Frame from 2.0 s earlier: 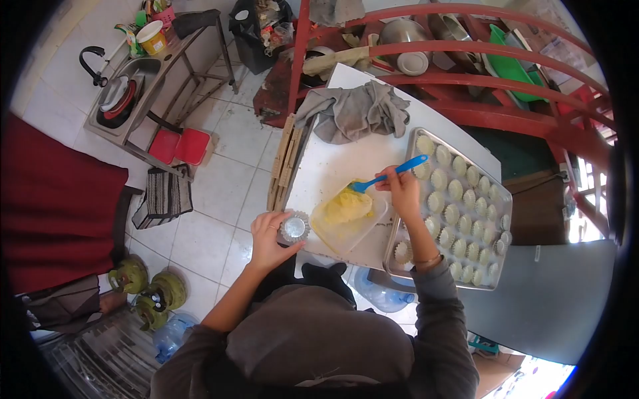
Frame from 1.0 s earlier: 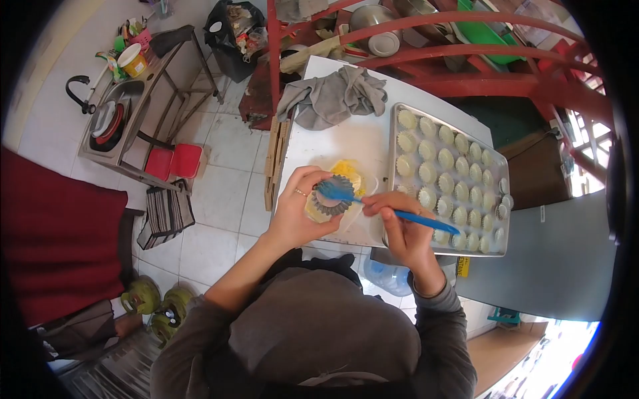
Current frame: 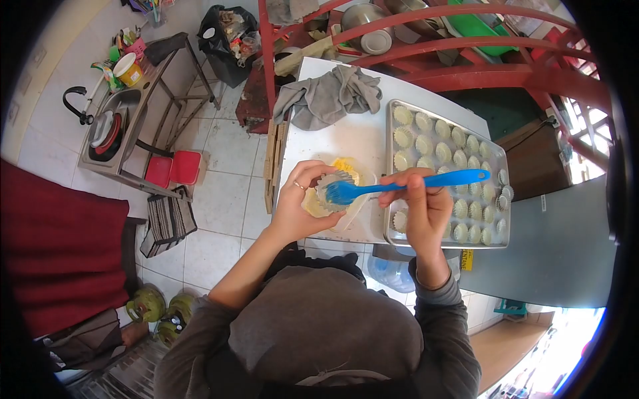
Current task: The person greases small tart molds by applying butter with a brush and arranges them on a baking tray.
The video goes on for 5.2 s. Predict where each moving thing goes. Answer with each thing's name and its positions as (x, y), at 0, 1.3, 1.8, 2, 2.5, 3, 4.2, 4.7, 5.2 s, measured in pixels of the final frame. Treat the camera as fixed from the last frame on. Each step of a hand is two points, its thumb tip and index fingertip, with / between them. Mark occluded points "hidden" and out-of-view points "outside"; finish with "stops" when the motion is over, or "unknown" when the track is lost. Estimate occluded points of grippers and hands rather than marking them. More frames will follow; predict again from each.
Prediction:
blue silicone pastry brush: (404, 186) (397, 222) (424, 231) (422, 245) (426, 239) (426, 221) (423, 217) (420, 217) (412, 227)
fluted metal tart mold: (334, 191) (334, 198) (345, 211) (338, 207) (346, 215) (348, 207) (349, 208) (350, 205) (353, 210)
left hand: (337, 210)/(335, 170) (304, 193)/(350, 179) (335, 243)/(353, 188) (335, 239)/(349, 184) (338, 239)/(363, 200) (342, 242)/(361, 188) (338, 221)/(359, 188) (353, 230)/(351, 183) (350, 232)/(362, 190)
right hand: (408, 180)/(391, 181) (371, 230)/(382, 209) (423, 238)/(425, 226) (409, 250)/(411, 240) (410, 243)/(412, 237) (425, 214)/(415, 215) (411, 221)/(416, 213) (407, 212)/(410, 209) (400, 221)/(402, 217)

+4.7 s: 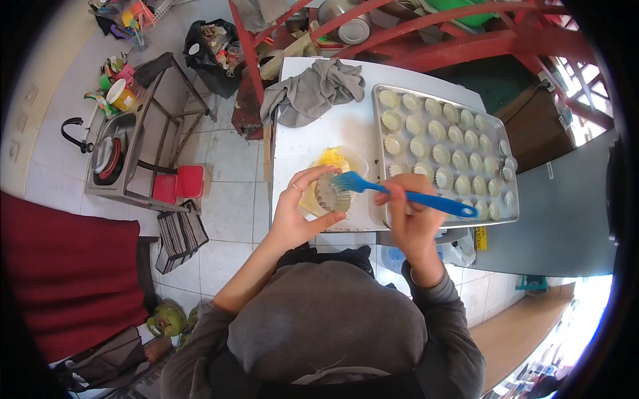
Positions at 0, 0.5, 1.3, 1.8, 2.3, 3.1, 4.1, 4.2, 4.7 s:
blue silicone pastry brush: (401, 194) (395, 205) (454, 239) (530, 217) (545, 226) (551, 218) (542, 243) (542, 244) (547, 237)
fluted metal tart mold: (332, 192) (336, 196) (395, 205) (480, 216) (507, 209) (513, 182) hidden hidden (495, 130)
fluted metal tart mold: (504, 148) (504, 148) (504, 148) (504, 148) (504, 148) (504, 148) (504, 148) (505, 150) (525, 122)
left hand: (340, 216)/(330, 169) (338, 219)/(341, 175) (389, 236)/(409, 183) (474, 238)/(493, 200) (501, 227)/(518, 199) (514, 194)/(518, 171) (501, 153)/(509, 144) (501, 154)/(509, 145) (528, 138)/(528, 113)
right hand: (388, 189)/(390, 186) (382, 200)/(382, 196) (441, 239)/(448, 230) (522, 216)/(522, 216) (543, 222)/(539, 222) (553, 218)/(549, 216) (546, 245)/(541, 243) (546, 245)/(541, 243) (553, 240)/(548, 237)

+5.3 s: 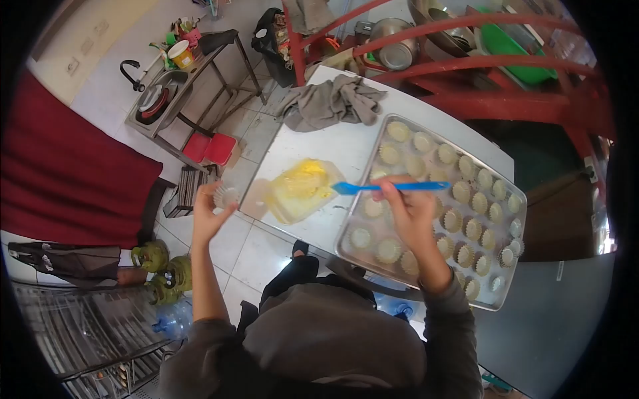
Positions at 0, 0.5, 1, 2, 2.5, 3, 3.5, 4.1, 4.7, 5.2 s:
blue silicone pastry brush: (389, 188) (312, 163) (340, 149) (272, 199) (287, 191) (281, 191) (288, 185) (298, 197) (337, 203) (372, 208)
fluted metal tart mold: (226, 197) (238, 200) (240, 185) (275, 169) (268, 168) (276, 169) (278, 176) (280, 177) (305, 193) (330, 203)
left hand: (234, 206)/(221, 185) (241, 214)/(234, 188) (243, 199)/(237, 171) (271, 187)/(266, 148) (270, 188)/(262, 146) (278, 187)/(268, 149) (281, 194)/(272, 155) (280, 200)/(278, 159) (298, 208)/(304, 173) (323, 215)/(329, 178)
right hand: (381, 187)/(379, 186) (308, 165)/(311, 164) (342, 140)/(339, 146) (260, 200)/(257, 189) (275, 191)/(270, 184) (270, 178)/(269, 179) (271, 173)/(272, 175) (282, 192)/(288, 189) (308, 203)/(318, 204) (345, 211)/(346, 209)

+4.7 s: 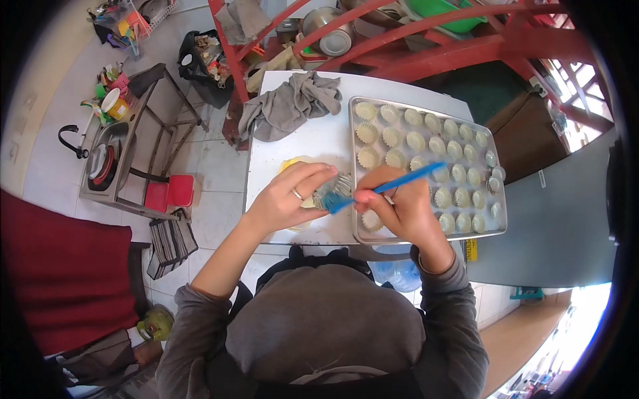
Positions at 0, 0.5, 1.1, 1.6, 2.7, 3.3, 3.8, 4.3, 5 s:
blue silicone pastry brush: (384, 187) (411, 179) (414, 206) (425, 210) (489, 241) (514, 221) (539, 280) (534, 287) (536, 250)
fluted metal tart mold: (334, 192) (353, 191) (352, 195) (359, 197) (411, 209) (457, 200) (489, 215) (481, 222) (481, 222)
fluted metal tart mold: (496, 210) (496, 210) (496, 210) (496, 210) (496, 210) (496, 210) (496, 210) (498, 213) (487, 201)
left hand: (330, 210)/(335, 172) (355, 206)/(359, 168) (377, 211)/(353, 177) (376, 213)/(366, 175) (429, 224)/(440, 192) (476, 216)/(484, 190) (500, 227)/(508, 211) (503, 220)/(510, 205) (510, 223)/(503, 185)
right hand: (358, 197)/(365, 195) (391, 191)/(388, 190) (402, 193)/(409, 187) (414, 199)/(417, 199) (475, 230)/(481, 227) (510, 219)/(510, 219) (545, 281)/(539, 279) (540, 286)/(534, 285) (546, 254)/(538, 250)

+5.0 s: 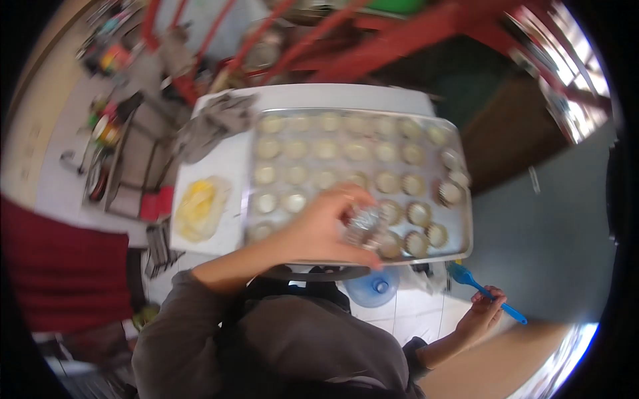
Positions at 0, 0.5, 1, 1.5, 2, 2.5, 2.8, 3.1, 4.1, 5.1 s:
blue silicone pastry brush: (487, 293) (184, 179) (187, 179) (217, 167) (133, 228) (135, 236) (146, 220) (159, 209) (166, 221) (252, 234)
fluted metal tart mold: (363, 224) (170, 235) (178, 230) (176, 229) (160, 216) (164, 212) (167, 211) (169, 218) (191, 225) (235, 223)
left hand: (373, 266)/(372, 205) (173, 243)/(159, 226) (174, 240)/(160, 217) (171, 239)/(159, 219) (150, 229)/(136, 205) (153, 226)/(138, 202) (158, 225)/(142, 201) (158, 236)/(149, 202) (148, 217)/(192, 209) (200, 231)/(231, 205)
right hand: (504, 301)/(491, 293) (180, 182)/(183, 180) (184, 182)/(189, 182) (219, 154)/(220, 160) (132, 230)/(130, 224) (135, 232)/(130, 226) (142, 218)/(141, 215) (155, 205)/(156, 208) (166, 215)/(165, 216) (240, 227)/(239, 225)

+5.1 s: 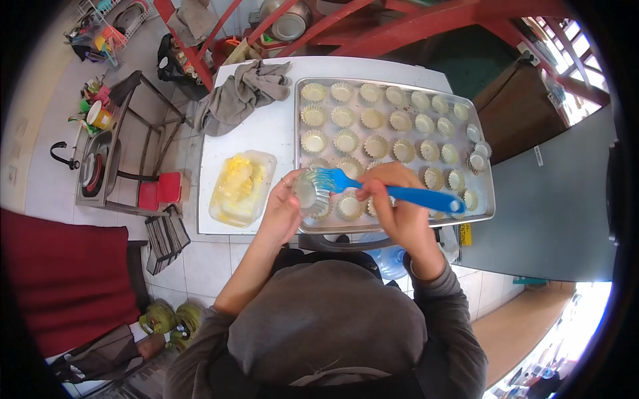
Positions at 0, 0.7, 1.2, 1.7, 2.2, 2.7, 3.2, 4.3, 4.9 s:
blue silicone pastry brush: (385, 191) (416, 197) (413, 209) (395, 216) (379, 200) (397, 194) (391, 186) (386, 206) (394, 209)
fluted metal tart mold: (310, 192) (329, 189) (331, 197) (323, 196) (316, 190) (313, 185) (315, 181) (328, 188) (329, 187)
left hand: (292, 199)/(311, 170) (318, 214)/(327, 162) (307, 214)/(334, 171) (293, 209)/(330, 169) (276, 199)/(333, 180) (279, 181)/(321, 166) (282, 175)/(322, 162) (317, 194)/(332, 170) (320, 201)/(331, 166)
right hand: (367, 184)/(367, 182) (396, 195)/(392, 194) (388, 220)/(381, 212) (375, 218)/(366, 216) (369, 191)/(351, 196) (365, 193)/(365, 181) (363, 186)/(364, 176) (372, 200)/(374, 196) (379, 213)/(381, 206)

